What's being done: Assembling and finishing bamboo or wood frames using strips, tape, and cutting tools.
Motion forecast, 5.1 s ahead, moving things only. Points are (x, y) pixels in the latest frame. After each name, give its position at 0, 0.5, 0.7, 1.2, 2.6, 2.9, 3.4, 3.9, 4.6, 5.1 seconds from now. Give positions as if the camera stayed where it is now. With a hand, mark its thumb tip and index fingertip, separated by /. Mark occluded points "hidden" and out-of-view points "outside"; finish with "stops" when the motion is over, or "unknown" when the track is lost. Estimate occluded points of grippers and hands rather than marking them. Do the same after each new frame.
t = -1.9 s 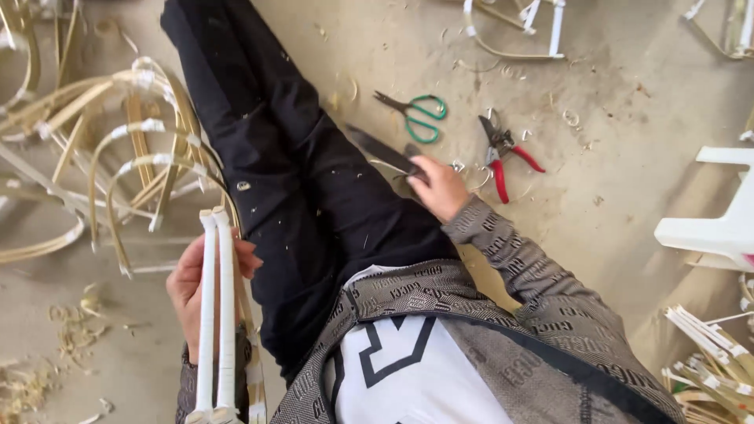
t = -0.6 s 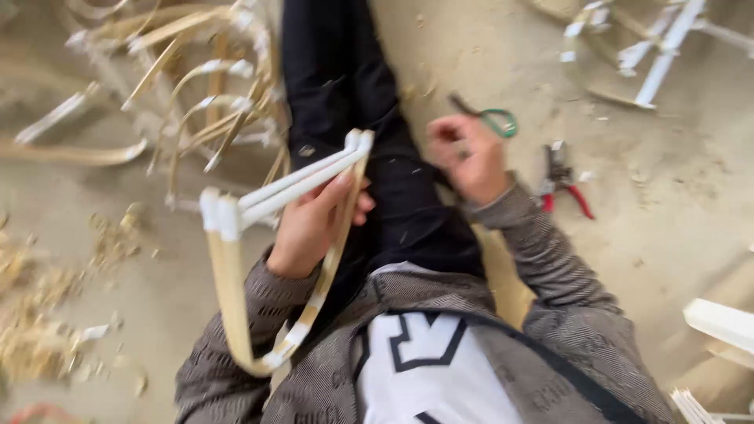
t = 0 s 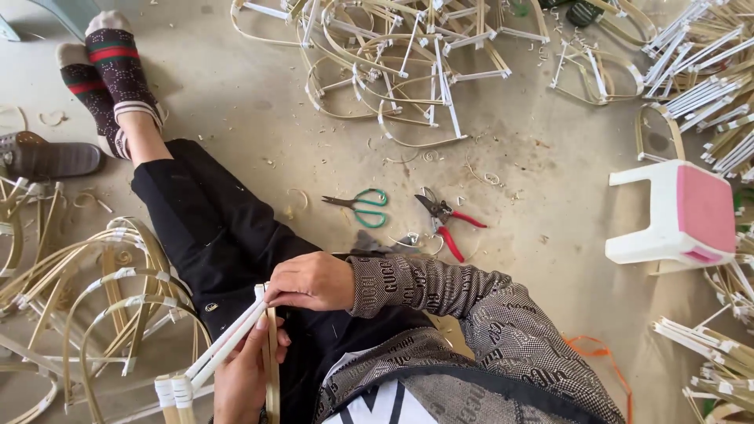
bamboo arch frame with white crossbars: (230, 359) (228, 361) (221, 361) (213, 364) (287, 288) (287, 288) (291, 237) (324, 236) (278, 268) (276, 270)
left hand: (260, 320)/(277, 317) (258, 322)/(272, 312) (258, 321)/(271, 310) (218, 334)/(219, 312) (301, 389)/(303, 372) (310, 398)/(313, 382) (301, 375)/(300, 360) (293, 381)/(284, 367) (241, 329)/(234, 296) (266, 322)/(261, 286)
right hand: (276, 309)/(270, 300) (277, 305)/(274, 296) (273, 302)/(274, 294) (261, 261)/(262, 253) (295, 266)/(283, 252) (294, 269)/(282, 256) (309, 243)/(295, 227) (321, 247)/(311, 230) (350, 288)/(353, 247) (351, 328)/(345, 280)

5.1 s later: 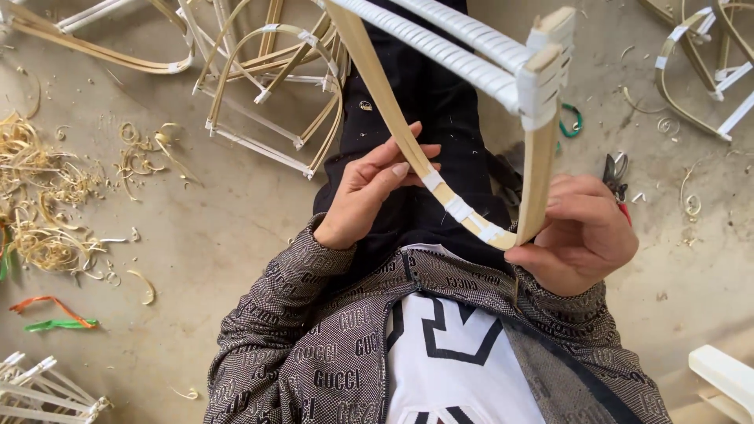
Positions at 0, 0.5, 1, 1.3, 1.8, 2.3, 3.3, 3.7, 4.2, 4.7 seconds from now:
bamboo arch frame with white crossbars: (465, 124) (405, 150) (390, 148) (440, 164) (442, 211) (393, 197) (336, 219) (362, 277) (369, 171) (381, 252)
red-handled pruning shears: (616, 186) (616, 186) (616, 186) (616, 186) (616, 186) (616, 186) (594, 185) (531, 161) (531, 132) (447, 132)
left hand: (402, 165)/(417, 123) (360, 88)/(358, 43) (316, 74)/(311, 41) (378, 195)/(362, 133) (383, 280)/(416, 261) (436, 179)/(456, 143) (377, 173)/(391, 145) (403, 179)/(421, 159) (296, 105)/(291, 64) (409, 191)/(425, 150)
right hand: (506, 250)/(550, 203) (459, 261)/(458, 242) (448, 240)/(447, 227) (466, 171)/(455, 152) (452, 177)/(437, 165) (407, 206)/(402, 190) (583, 190)/(585, 180) (520, 167)/(536, 119) (478, 179)/(483, 118) (408, 174)/(411, 131)

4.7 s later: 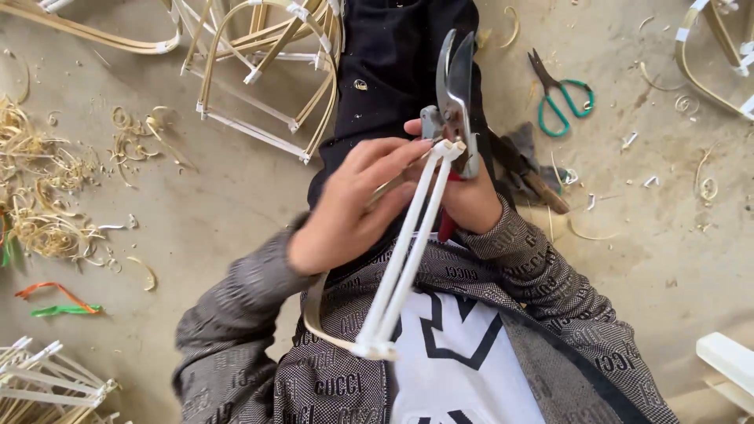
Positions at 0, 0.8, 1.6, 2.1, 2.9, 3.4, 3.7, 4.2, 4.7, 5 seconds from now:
bamboo arch frame with white crossbars: (383, 259) (370, 286) (360, 295) (360, 298) (409, 114) (463, 120) (656, 36) hidden hidden hidden
bamboo arch frame with white crossbars: (265, 82) (265, 82) (265, 82) (265, 82) (265, 82) (265, 82) (265, 82) (278, 91) (244, 122) (371, 179)
red-handled pruning shears: (454, 130) (468, 166) (432, 199) (437, 175) (405, 152) stops
wooden-handled knife: (527, 174) (527, 174) (527, 174) (527, 174) (527, 174) (527, 174) (527, 174) (527, 174) (521, 163) (532, 150)
grey cloth: (527, 163) (527, 163) (527, 163) (527, 163) (527, 163) (527, 163) (527, 163) (527, 163) (535, 167) (551, 175)
left hand: (413, 197)/(431, 154) (387, 177)/(398, 155) (388, 196)/(405, 175) (387, 197)/(402, 179) (330, 186)/(328, 114) (403, 227)/(420, 197) (285, 147)/(271, 116) (215, 80)/(216, 65) (221, 132)/(229, 131) (342, 180)/(353, 162)
right hand: (410, 173)/(414, 126) (471, 185)/(468, 125) (441, 218)/(434, 156) (442, 185)/(446, 166) (461, 137)/(446, 122) (479, 141)/(460, 129) (685, 61)/(664, 53) (573, 123)/(564, 106) (541, 162)/(548, 158) (574, 160)/(579, 157)

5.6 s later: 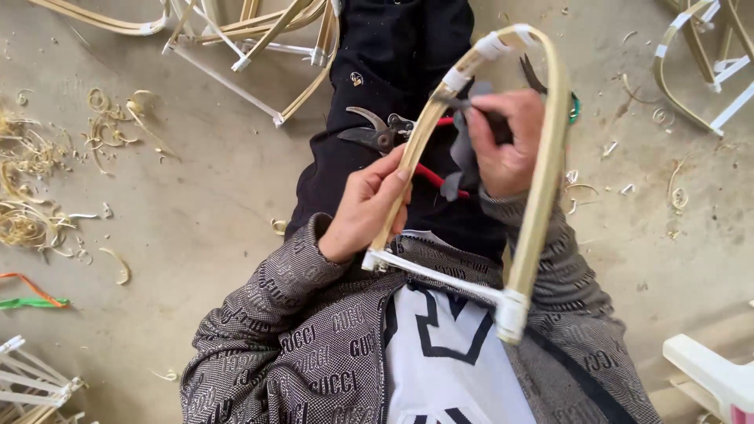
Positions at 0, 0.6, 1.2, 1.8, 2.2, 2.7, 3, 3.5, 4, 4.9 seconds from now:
bamboo arch frame with white crossbars: (477, 183) (497, 184) (500, 193) (496, 178) (471, 182) (462, 132) (496, 133) (485, 172) (528, 201) (532, 181)
wooden-handled knife: (527, 142) (545, 136) stops
grey cloth: (474, 139) (448, 115) (442, 121) (452, 106) (441, 147) (415, 130) (446, 143) (426, 136) (450, 107) (509, 108)
left hand: (404, 172)/(418, 146) (407, 178)/(414, 143) (410, 180)/(415, 141) (411, 183)/(418, 148) (406, 165)/(422, 136) (390, 167)/(413, 161) (390, 174)/(412, 163) (396, 142)/(394, 85) (415, 156)/(419, 99) (411, 151)/(412, 96)
right hand: (476, 109)/(483, 100) (433, 100)/(442, 97) (438, 97)/(449, 100) (436, 100)/(450, 104) (448, 106)/(450, 100) (425, 141)/(428, 123) (439, 117)/(441, 110) (425, 100)/(419, 101) (435, 96)/(444, 84) (542, 81)/(512, 84)

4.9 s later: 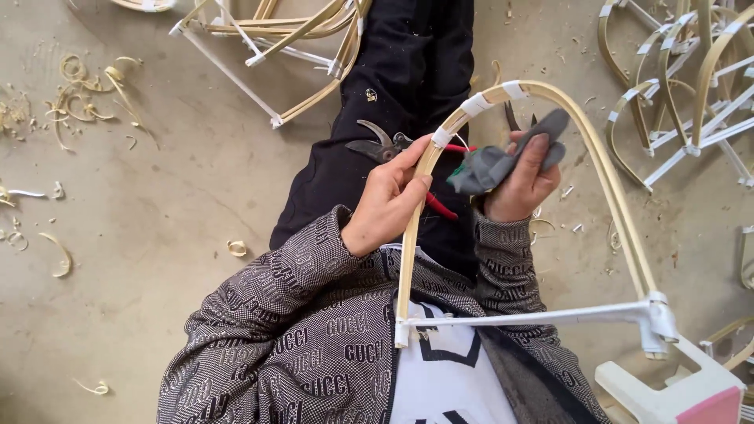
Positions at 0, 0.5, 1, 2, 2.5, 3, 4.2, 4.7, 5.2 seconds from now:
bamboo arch frame with white crossbars: (524, 224) (492, 222) (505, 241) (518, 244) (534, 232) (538, 225) (569, 199) (470, 139) (514, 181)
grey cloth: (507, 159) (454, 149) (470, 166) (462, 163) (485, 143) (473, 149) (466, 164) (432, 145) (448, 156)
left hand: (429, 182)/(435, 135) (425, 186)/(437, 142) (433, 191)/(441, 143) (433, 187)/(439, 139) (430, 193)/(440, 150) (426, 195)/(434, 147) (423, 183)/(436, 142) (421, 173)/(432, 157) (427, 183)/(441, 173)
right hand: (544, 141)/(517, 140) (455, 133)/(455, 124) (485, 136)/(475, 127) (473, 141)/(472, 115) (483, 127)/(539, 97) (461, 125)/(482, 109) (473, 131)/(482, 109) (425, 136)/(426, 134) (446, 145)/(441, 149)

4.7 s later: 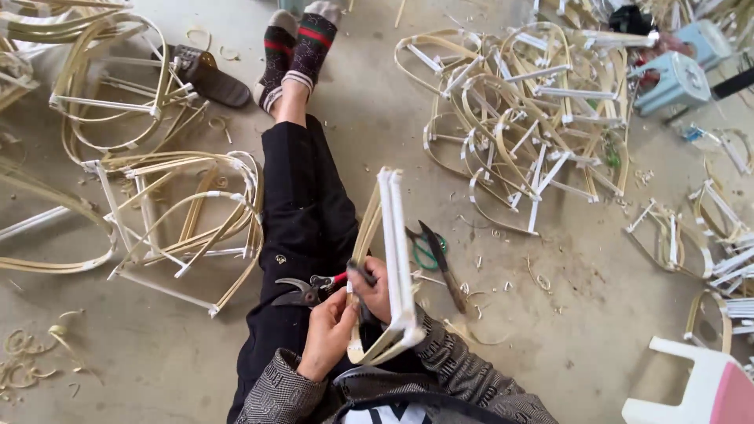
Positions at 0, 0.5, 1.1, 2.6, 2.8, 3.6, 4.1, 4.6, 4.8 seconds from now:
bamboo arch frame with white crossbars: (383, 265) (428, 281) (457, 282) (345, 318) (359, 324) (278, 232) (333, 241) (406, 249) (421, 281)
grey cloth: (359, 280) (378, 283) (378, 302) hidden hidden (397, 283) (382, 308) (357, 294) (340, 276)
left hand: (358, 305)/(363, 289) (366, 311)/(374, 299) (367, 318)/(375, 297) (352, 321)/(360, 310) (353, 325)/(362, 312) (211, 284)/(203, 254) (249, 318)/(265, 309) (319, 326)/(321, 320) (359, 336)/(352, 328)
right hand: (351, 277)/(353, 275) (372, 276)/(372, 281) (368, 287)/(369, 280) (356, 288)/(350, 277) (371, 253)/(368, 249) (394, 265)/(388, 264) (380, 284)/(378, 277) (353, 266)/(358, 257) (333, 269)/(333, 269)

